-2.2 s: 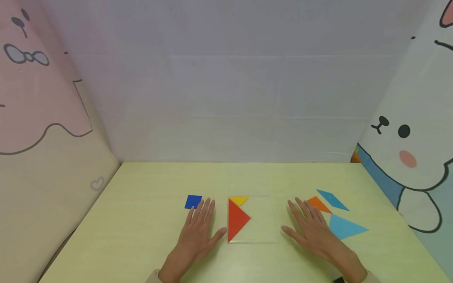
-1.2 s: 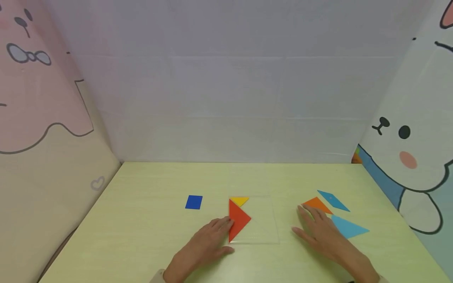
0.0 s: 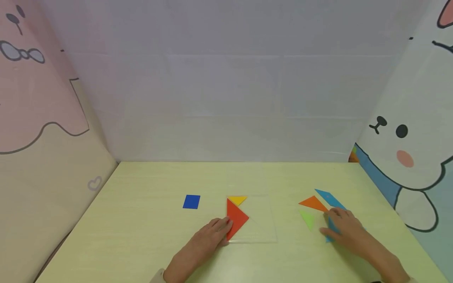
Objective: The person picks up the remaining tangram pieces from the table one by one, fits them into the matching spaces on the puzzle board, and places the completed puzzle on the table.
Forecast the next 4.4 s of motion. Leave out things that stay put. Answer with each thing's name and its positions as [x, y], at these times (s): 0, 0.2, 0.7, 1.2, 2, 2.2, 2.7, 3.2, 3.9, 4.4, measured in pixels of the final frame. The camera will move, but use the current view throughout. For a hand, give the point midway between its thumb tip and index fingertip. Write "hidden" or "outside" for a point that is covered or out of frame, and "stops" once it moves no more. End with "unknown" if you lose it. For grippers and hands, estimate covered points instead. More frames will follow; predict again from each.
large light blue triangle: [338, 228] [338, 228] [343, 231] [342, 232] [341, 232] [340, 232] [337, 235] [332, 233] [312, 227] [300, 224]
right hand: [321, 223] [324, 222] [333, 226] [337, 229] [335, 228] [335, 229] [337, 227] [333, 223] [312, 217] [299, 214]

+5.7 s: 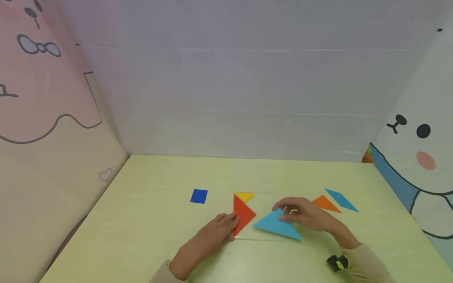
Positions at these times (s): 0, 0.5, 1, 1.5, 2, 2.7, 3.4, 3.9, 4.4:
large light blue triangle: [278, 225] [270, 227] [263, 228] [260, 229] stops
right hand: [277, 215] [268, 216] [261, 218] [257, 219] [255, 219] [257, 220] [256, 221] [259, 220] [270, 214]

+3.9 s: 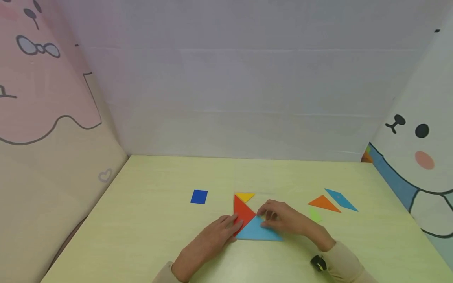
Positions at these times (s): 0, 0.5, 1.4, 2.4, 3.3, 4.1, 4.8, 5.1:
right hand: [259, 221] [270, 214] [293, 204] [315, 196] [333, 195] stops

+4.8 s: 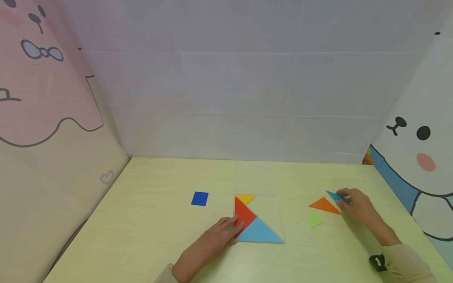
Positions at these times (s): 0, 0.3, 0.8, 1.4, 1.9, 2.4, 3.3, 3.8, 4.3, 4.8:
blue parallelogram: [342, 200] [342, 200] [341, 203] [338, 201] [328, 203] [318, 205] [299, 208] [290, 212] [281, 215] [278, 219]
right hand: [337, 198] [337, 198] [338, 197] [334, 194] [324, 195] [314, 197] [296, 201] [287, 204] [279, 208] [275, 212]

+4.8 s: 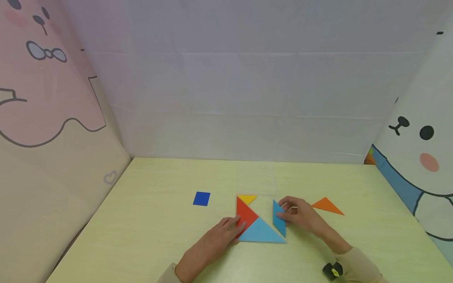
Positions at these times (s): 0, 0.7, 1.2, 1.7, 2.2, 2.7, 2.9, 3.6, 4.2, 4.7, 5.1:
right hand: [276, 212] [275, 216] [274, 217] [274, 218] [274, 217] [274, 223] [275, 223] [273, 226] [274, 232] stops

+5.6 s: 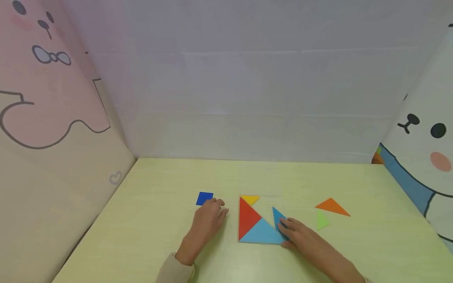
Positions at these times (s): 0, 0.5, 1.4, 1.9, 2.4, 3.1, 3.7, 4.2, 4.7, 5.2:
dark blue square: [205, 199] [205, 199] [206, 199] [207, 197] [208, 196] [211, 196] [217, 194] [228, 195] [238, 197] [246, 199]
left hand: [224, 210] [213, 203] [203, 198] [202, 198] [206, 197] [208, 192] [214, 189] [225, 190] [235, 192] [244, 194]

